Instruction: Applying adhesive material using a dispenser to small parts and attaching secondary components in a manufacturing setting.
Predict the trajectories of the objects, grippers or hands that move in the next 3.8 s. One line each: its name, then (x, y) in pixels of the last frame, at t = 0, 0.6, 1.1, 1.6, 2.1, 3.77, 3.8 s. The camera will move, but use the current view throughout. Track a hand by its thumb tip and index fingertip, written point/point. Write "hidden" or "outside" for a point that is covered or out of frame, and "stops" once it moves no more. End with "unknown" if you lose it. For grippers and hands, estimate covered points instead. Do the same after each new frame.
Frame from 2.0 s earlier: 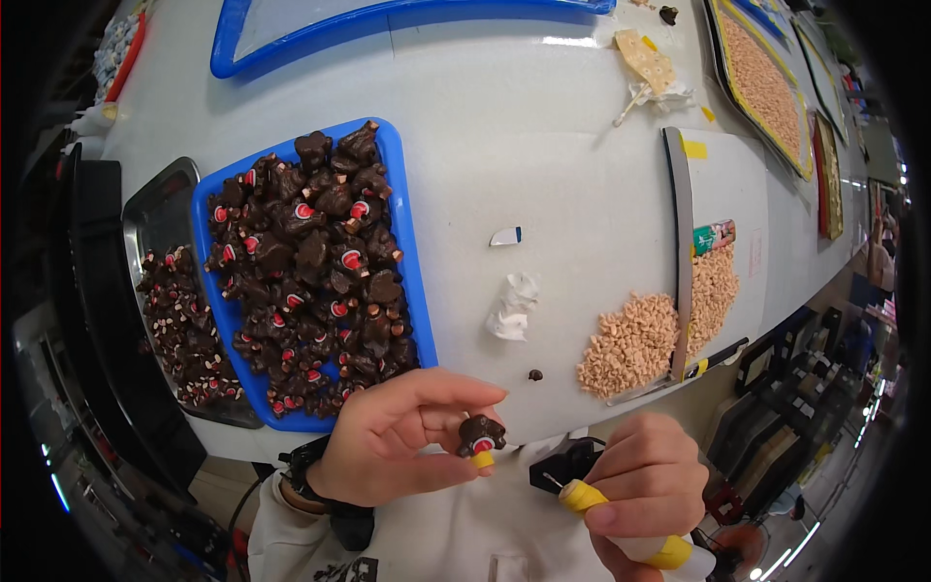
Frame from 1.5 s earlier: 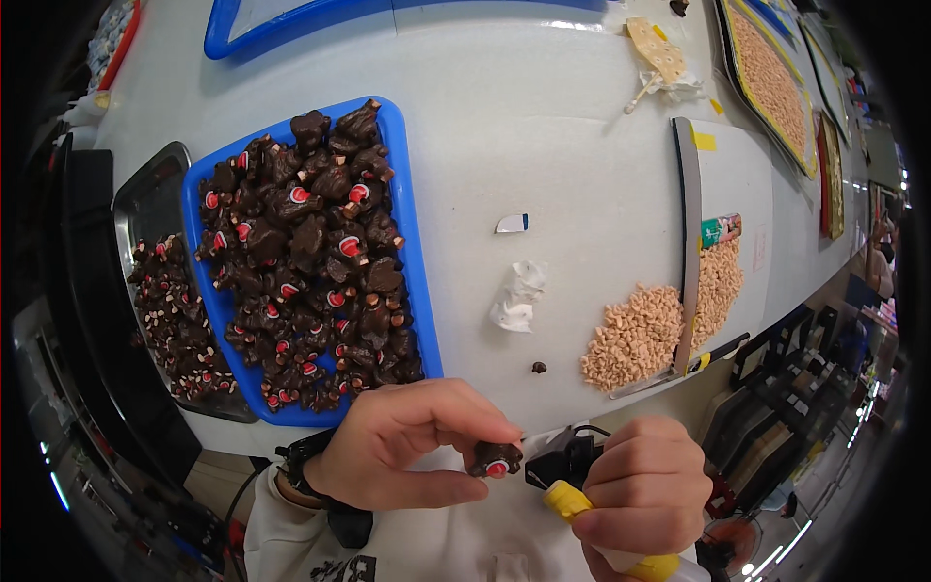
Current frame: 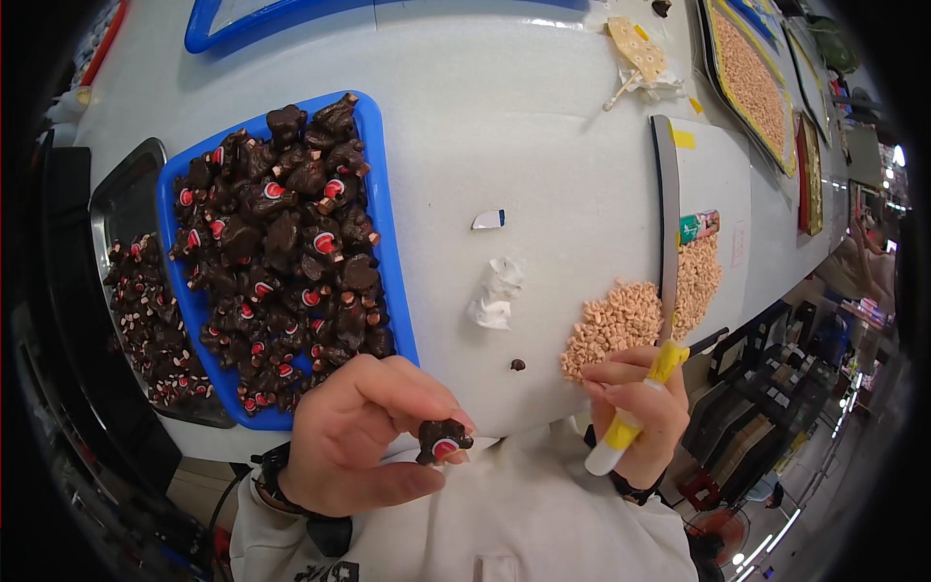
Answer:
glue bottle with yellow tape: (634, 412) (610, 396) (585, 388) (611, 479) (618, 480) (742, 367) (740, 366)
brown figurine with red mouth: (442, 441) (475, 458) (473, 456) (492, 495) (488, 493) (462, 460) (460, 458)
left hand: (451, 489)/(433, 406) (468, 501)/(474, 435) (466, 494)/(483, 430) (486, 527)/(533, 435) (476, 516)/(528, 413) (480, 486)/(487, 442) (480, 485)/(486, 442)
right hand: (591, 406)/(607, 394) (580, 396)/(593, 379) (566, 395)/(567, 373) (535, 465)/(563, 484) (519, 449)/(565, 480) (726, 343)/(751, 345) (722, 343)/(747, 341)

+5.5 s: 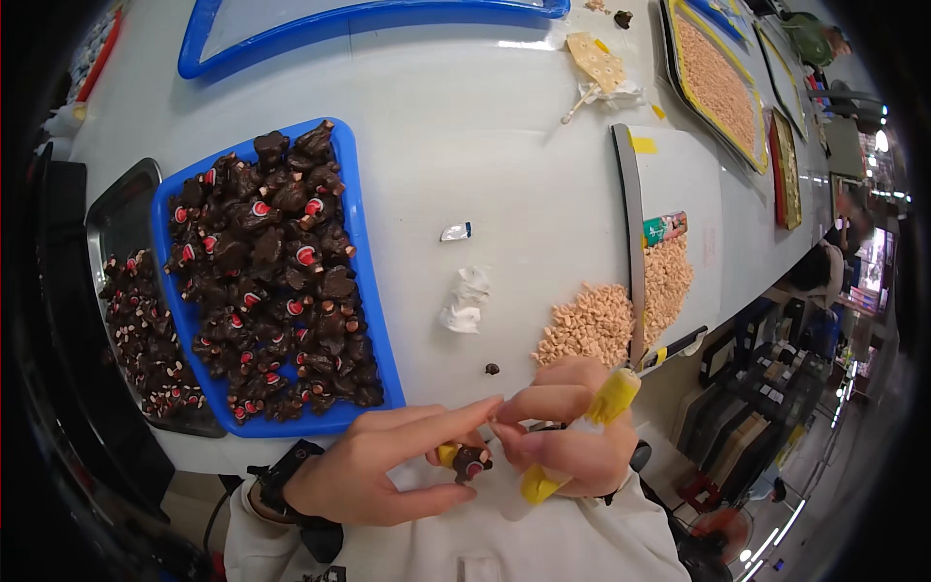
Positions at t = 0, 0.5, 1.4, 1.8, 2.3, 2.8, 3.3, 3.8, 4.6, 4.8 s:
glue bottle with yellow tape: (573, 441) (579, 444) (563, 489) (562, 483) (561, 471) (613, 487) (604, 477) (602, 475) (540, 513) (566, 517)
brown figurine with red mouth: (467, 461) (467, 476) (444, 454) (447, 451) (441, 443) (303, 451) hidden hidden hidden hidden
brown figurine with red mouth: hidden hidden hidden hidden hidden hidden hidden (232, 367) (439, 478) (458, 487)
tiny beige plastic part: (492, 420) (473, 432) (443, 449) (448, 442) hidden hidden hidden hidden hidden hidden
left hand: (465, 484)/(497, 400) (464, 508)/(492, 437) (456, 472)/(449, 433) (458, 475)/(440, 435) (456, 471)/(449, 415) (326, 477)/(297, 427) (240, 380)/(225, 352) (249, 367)/(234, 349) (455, 516)/(470, 465) (441, 522)/(476, 461)
right hand: (509, 448)/(517, 438) (505, 460)/(504, 451) (464, 448)/(522, 487) (476, 449)/(511, 477) (482, 453)/(498, 466) (552, 489)/(614, 467) (535, 479)/(587, 466) (525, 455)/(576, 463) (449, 490)/(492, 520) (465, 492)/(527, 531)

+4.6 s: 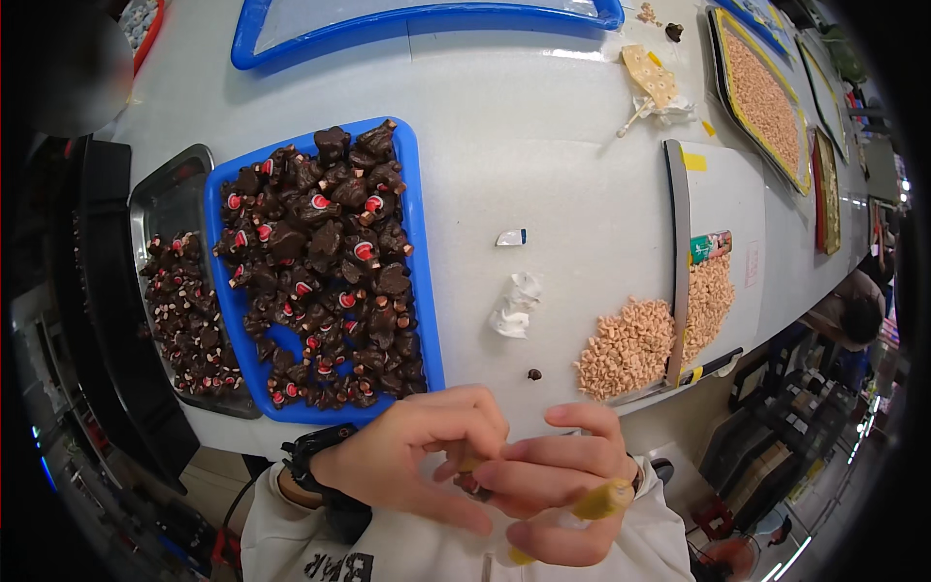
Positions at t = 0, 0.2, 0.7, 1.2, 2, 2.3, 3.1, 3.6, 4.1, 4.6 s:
glue bottle with yellow tape: (567, 521) (592, 526) (606, 539) (596, 544) (582, 537) (685, 492) (619, 478) (602, 501) (616, 481) (607, 494)
brown figurine with red mouth: (473, 479) (491, 489) (481, 455) (489, 467) (486, 461) (444, 431) (509, 502) (502, 516) (500, 501) (492, 457)
tiny beige plastic part: hidden hidden hidden hidden hidden hidden hidden hidden (532, 438) (516, 448)
left hand: (483, 517)/(504, 469) (470, 522)/(511, 465) (463, 489)/(477, 420) (464, 504)/(482, 444) (465, 496)/(475, 431) (446, 475)/(432, 393) (488, 526)/(543, 417) (474, 539)/(532, 453) (476, 529)/(531, 434) (480, 493)/(491, 440)
right hand: (481, 491)/(522, 524) (497, 495)/(555, 537) (553, 545)/(589, 524) (540, 503)/(562, 515) (538, 502)/(557, 510) (622, 475)/(657, 463) (550, 472)/(567, 488) (516, 443)/(567, 500) (549, 449)/(583, 471) (529, 447)/(586, 491)

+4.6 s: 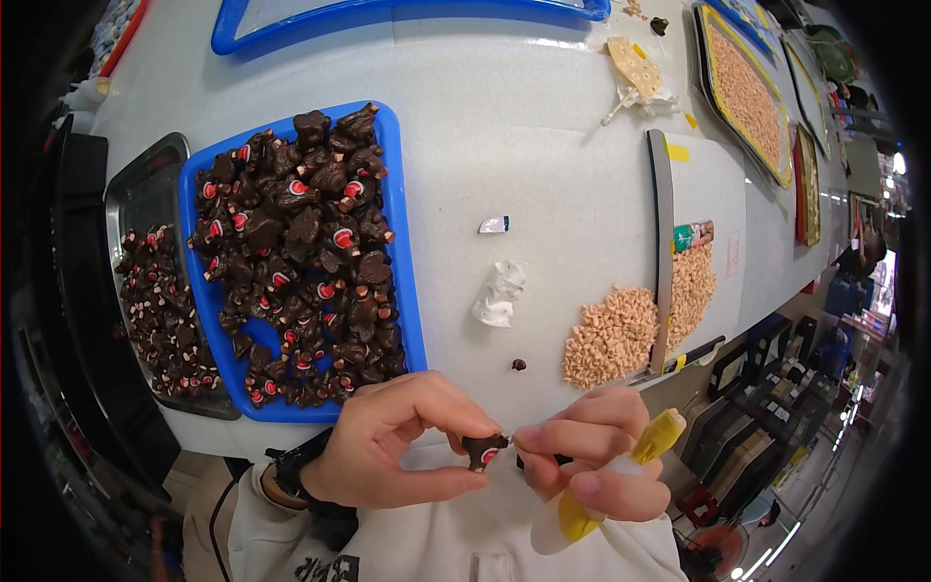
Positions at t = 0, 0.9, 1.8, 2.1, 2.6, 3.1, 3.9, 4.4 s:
glue bottle with yellow tape: (607, 483) (716, 353) (602, 463) (598, 445) (605, 477) (563, 481) (664, 475) (663, 471)
brown figurine with red mouth: (484, 450) (471, 439) (488, 484) (487, 478) (471, 448) (458, 424) hidden hidden
tiny beige plastic part: hidden hidden (507, 428) (507, 418) (480, 439) hidden hidden hidden
left hand: (473, 488)/(483, 432) (476, 474)/(482, 418) (481, 504)/(521, 402) (478, 510)/(508, 422) (477, 479)/(493, 421) (457, 459)/(478, 396) (201, 366)/(168, 321) (274, 371)/(265, 347)
right hand: (523, 439)/(588, 481) (702, 340)/(724, 335) (519, 452)/(546, 448) (523, 446)/(539, 433) (527, 448)/(557, 469) (500, 443)/(514, 461) (649, 529)/(671, 430) (646, 518)/(660, 427)

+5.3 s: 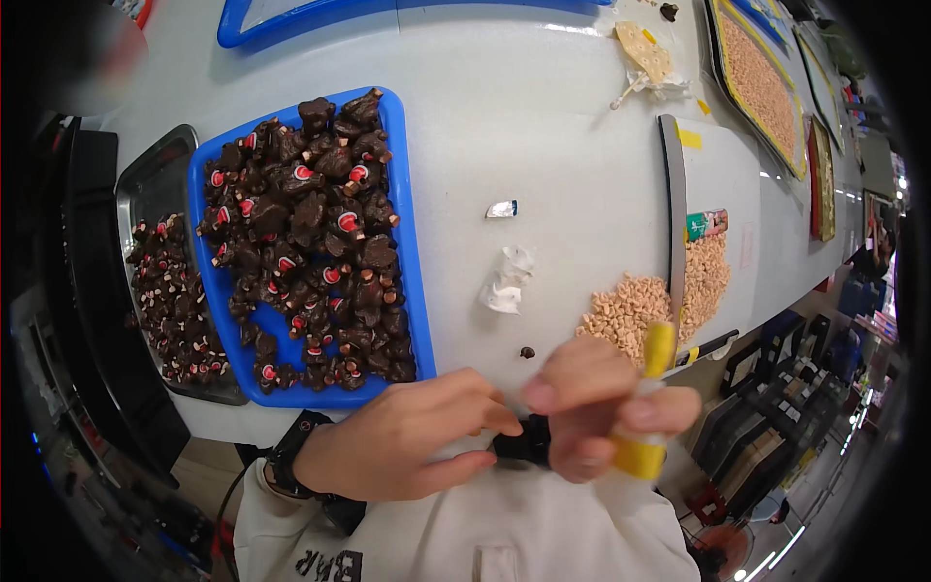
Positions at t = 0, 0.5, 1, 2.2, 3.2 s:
glue bottle with yellow tape: (644, 407) (759, 390) (797, 409) (569, 478) (617, 530)
brown figurine with red mouth: hidden hidden hidden (463, 439) (481, 447)
left hand: (488, 457)/(511, 426) (498, 444)/(524, 410) (513, 445)/(506, 440) (471, 483)/(485, 420) (472, 494)/(489, 422)
right hand: (566, 458)/(617, 406) (787, 442)/(802, 358) (814, 447)/(831, 382) (472, 443)/(504, 491) (593, 571)/(605, 513)

